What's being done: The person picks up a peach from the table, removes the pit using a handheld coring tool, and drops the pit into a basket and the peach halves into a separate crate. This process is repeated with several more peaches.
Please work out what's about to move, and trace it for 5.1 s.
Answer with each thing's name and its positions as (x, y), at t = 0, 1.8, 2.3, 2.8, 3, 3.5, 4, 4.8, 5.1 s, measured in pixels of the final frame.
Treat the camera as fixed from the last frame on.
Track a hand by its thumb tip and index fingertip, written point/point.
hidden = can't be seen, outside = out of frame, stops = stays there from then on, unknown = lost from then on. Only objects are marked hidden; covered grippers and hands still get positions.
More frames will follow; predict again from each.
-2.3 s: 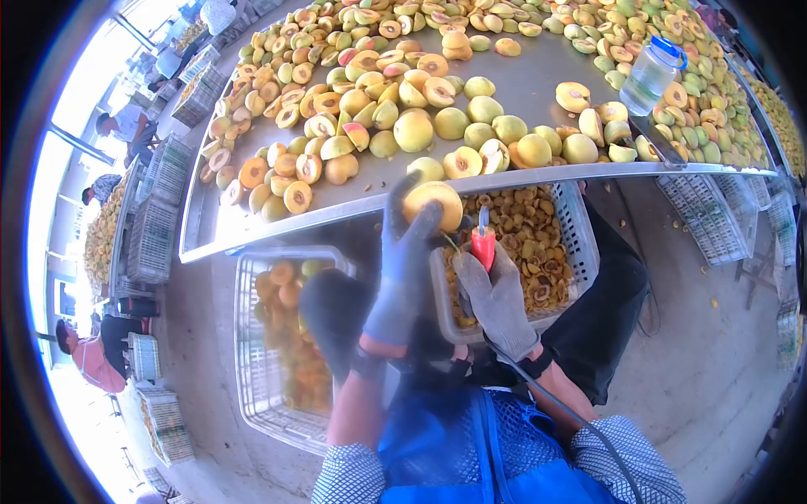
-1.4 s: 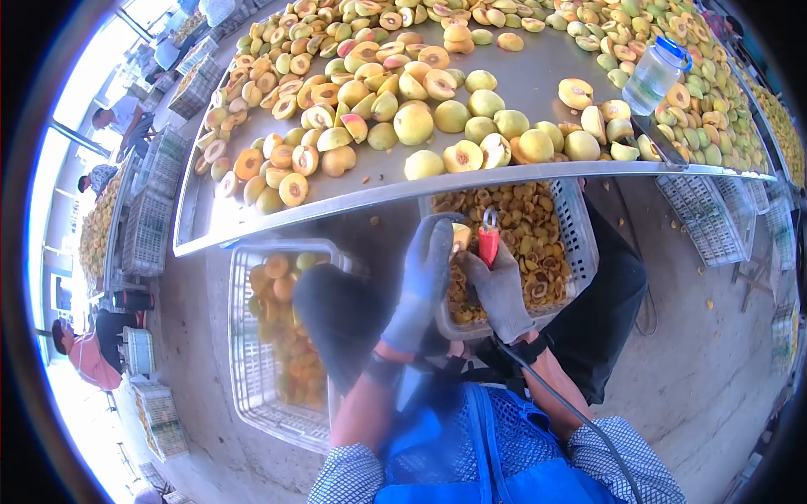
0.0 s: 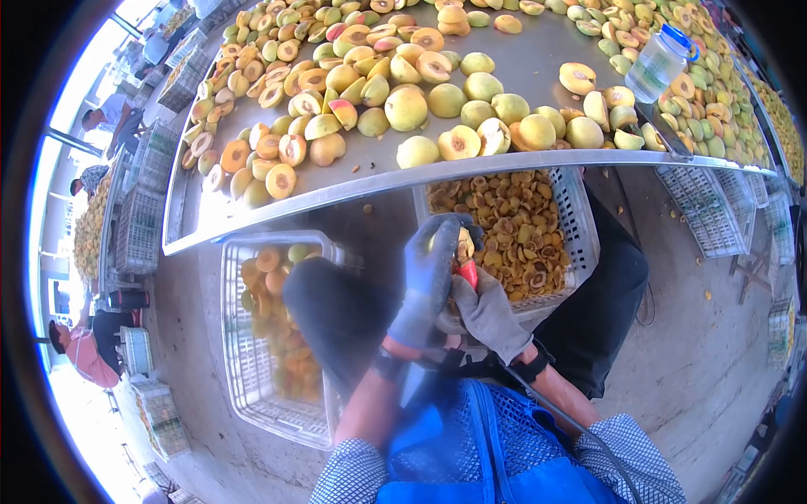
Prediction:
red-handled coring tool: (468, 270) (493, 259) (499, 265) (500, 258) (500, 252) (506, 233) (480, 248) (477, 257) (474, 263)
yellow peach half: (463, 244) (316, 254) hidden hidden hidden hidden hidden hidden hidden
pale yellow peach half: (417, 152) (417, 152) (425, 145) (431, 138) (429, 135) (434, 129) (468, 224) (475, 230) (474, 236)
left hand: (450, 223)/(464, 222) (314, 240)/(304, 229) (445, 159)/(427, 134) (403, 137)/(397, 127) (434, 145)/(411, 122) (439, 147)/(418, 113) (451, 206)/(451, 194) (459, 210)/(470, 210) (465, 211)/(478, 216)
right hand: (453, 279)/(453, 277) (488, 280)/(486, 303) (492, 269)/(487, 292) (493, 267)/(485, 287) (492, 258)/(484, 279) (496, 241)/(488, 258) (466, 261)/(466, 253) (463, 269)/(464, 260) (458, 275)/(459, 270)

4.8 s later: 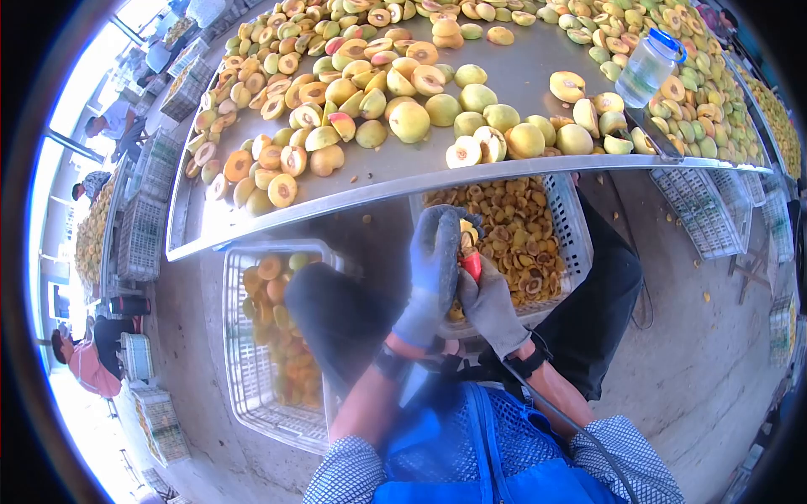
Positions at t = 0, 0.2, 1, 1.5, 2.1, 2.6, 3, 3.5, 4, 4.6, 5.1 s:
red-handled coring tool: (470, 262) (467, 267) (463, 266) (460, 271) (466, 265) (469, 269) (463, 276) (463, 275) (464, 270) (455, 281) (454, 297)
pale yellow peach half: (467, 236) (466, 241) (458, 241) (458, 245) (459, 241) (451, 238) (451, 252) (458, 248) (455, 248) (446, 253) (451, 274)
left hand: (451, 216)/(462, 217) (457, 217)/(470, 222) (442, 221)/(456, 221) (447, 222)/(459, 226) (441, 225)/(456, 227) (436, 232)/(442, 222) (443, 234)/(448, 229) (448, 228)/(464, 232) (449, 231)/(460, 231) (449, 239)/(459, 239) (452, 257)/(465, 259)
right hand: (457, 273)/(458, 265) (451, 279)/(453, 274) (448, 277)/(449, 270) (444, 276)/(439, 279) (449, 277)/(451, 277) (458, 279)/(457, 286) (451, 281)/(448, 288) (445, 296)/(444, 289) (450, 278)/(448, 284) (439, 285)/(439, 306) (442, 305)/(440, 318)

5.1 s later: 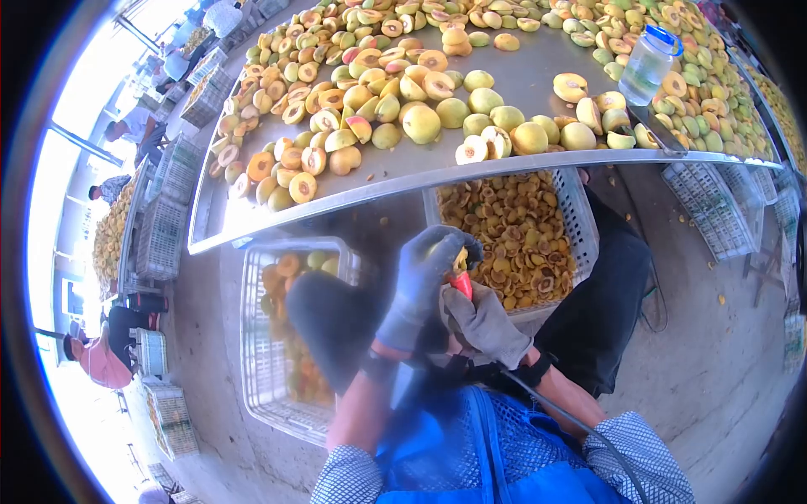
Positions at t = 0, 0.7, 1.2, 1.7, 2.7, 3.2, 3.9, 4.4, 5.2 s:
red-handled coring tool: (462, 283) (461, 282) (464, 269) (463, 277) (490, 265) (483, 268) (459, 244) (449, 249) (444, 263)
pale yellow peach half: (458, 260) (464, 259) (454, 243) (464, 255) (423, 251) hidden hidden hidden hidden
yellow-green peach half: (340, 140) (340, 140) (340, 140) (340, 140) (340, 140) (340, 140) (365, 174) (438, 229) (436, 239)
left hand: (458, 243)/(471, 247) (463, 239)/(479, 246) (470, 238)/(473, 232) (474, 244)/(485, 249) (386, 223)/(421, 230) (339, 161)/(317, 143) (364, 175)/(355, 155) (408, 216)/(432, 211) (415, 213)/(445, 218)
right hand: (449, 290)/(448, 305) (449, 289)/(447, 311) (456, 273)/(459, 304) (464, 282)/(461, 312) (486, 276)/(485, 289) (478, 273)/(478, 295) (445, 252)/(449, 261) (439, 261)/(449, 255) (436, 269)/(435, 287)

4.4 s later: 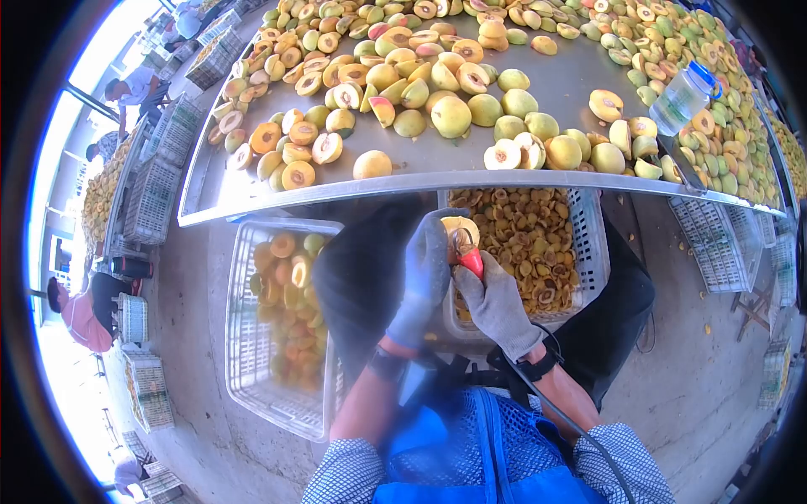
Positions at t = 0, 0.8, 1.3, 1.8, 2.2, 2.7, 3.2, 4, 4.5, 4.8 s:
red-handled coring tool: (470, 258) (465, 274) (466, 279) (500, 281) (485, 267) (484, 269) (473, 268) (473, 286) (529, 259) (514, 263)
yellow-green peach half: (460, 236) (458, 247) (466, 251) (436, 252) hidden hidden hidden hidden hidden hidden
orange peach half: (372, 166) (372, 166) (372, 166) (372, 166) (371, 161) (398, 190) (470, 242) (488, 262) (327, 230) hidden
left hand: (435, 219)/(457, 215) (444, 218)/(471, 226) (486, 237)/(489, 243) (411, 217)/(439, 227) (374, 160)/(351, 144) (378, 178)/(401, 167) (451, 217)/(469, 218) (487, 234)/(498, 251) (338, 217)/(328, 211) (485, 163)/(469, 139)
right hand: (459, 270)/(468, 264) (456, 279)/(450, 296) (464, 285)/(456, 314) (508, 279)/(495, 304) (482, 274)/(473, 290) (475, 280)/(471, 276) (463, 278)/(467, 270) (472, 287)/(462, 317) (532, 261)/(513, 281) (512, 269)/(497, 289)

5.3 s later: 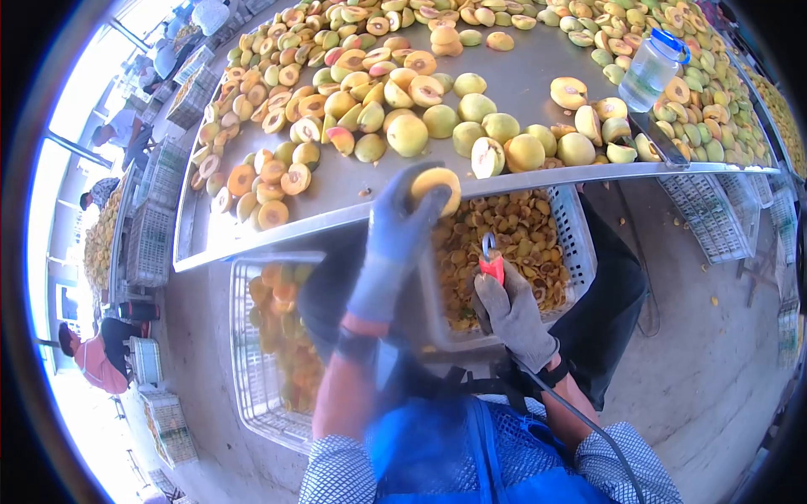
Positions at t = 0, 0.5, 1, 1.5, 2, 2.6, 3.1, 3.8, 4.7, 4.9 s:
red-handled coring tool: (492, 266) (464, 280) (459, 290) (472, 315) (481, 269) (467, 269) (457, 272) (459, 278) (445, 304) (456, 306)
pale-fleshed peach half: (436, 190) (454, 254) (458, 263) (465, 269) hidden hidden hidden hidden hidden hidden
large yellow peach half: (406, 134) (406, 134) (406, 134) (406, 134) (406, 134) (403, 214) (436, 252) (446, 247) (459, 276) (468, 274)
left hand: (446, 188)/(431, 165) (437, 233)/(463, 232) (466, 245)/(475, 257) (441, 239)/(484, 263) (360, 184)/(345, 151) (379, 199)/(405, 185) (422, 232)/(442, 222) (452, 241)/(459, 233) (457, 255)/(469, 260) (451, 249)/(481, 254)
right hand: (480, 279)/(473, 275) (447, 295)/(451, 281) (447, 308)/(442, 318) (480, 310)/(472, 343) (484, 273)/(471, 300) (460, 278)/(458, 287) (443, 285)/(441, 279) (444, 289)/(440, 306) (448, 309)/(441, 339) (466, 331)/(458, 342)

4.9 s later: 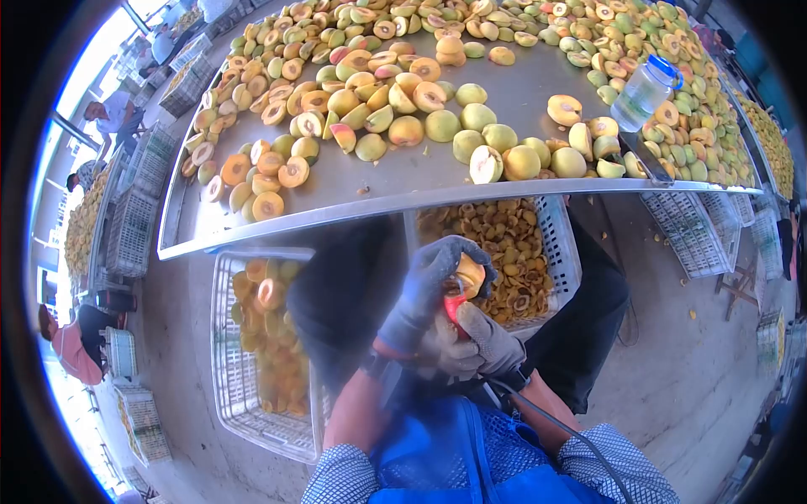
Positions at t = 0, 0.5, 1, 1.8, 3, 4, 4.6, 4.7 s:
red-handled coring tool: (455, 304) (478, 272) (461, 270) (435, 270) (442, 277) (434, 283) (388, 292) (377, 290)
red-blushed peach half: (343, 136) (343, 136) (350, 155) (422, 247) (427, 255) (417, 261) (370, 274) (359, 275)
left hand: (456, 247)/(480, 255) (291, 221)/(275, 203) (350, 154)/(333, 149) (396, 229)/(416, 217) (424, 236)/(435, 227) (397, 233)/(420, 221) (354, 255)/(375, 251) (345, 256)/(366, 247)
right hand: (465, 328)/(458, 339) (479, 276)/(466, 301) (454, 278)/(450, 297) (425, 282)/(430, 276) (431, 285)/(432, 291) (422, 288)/(422, 306) (380, 296)/(386, 314) (373, 297)/(381, 322)

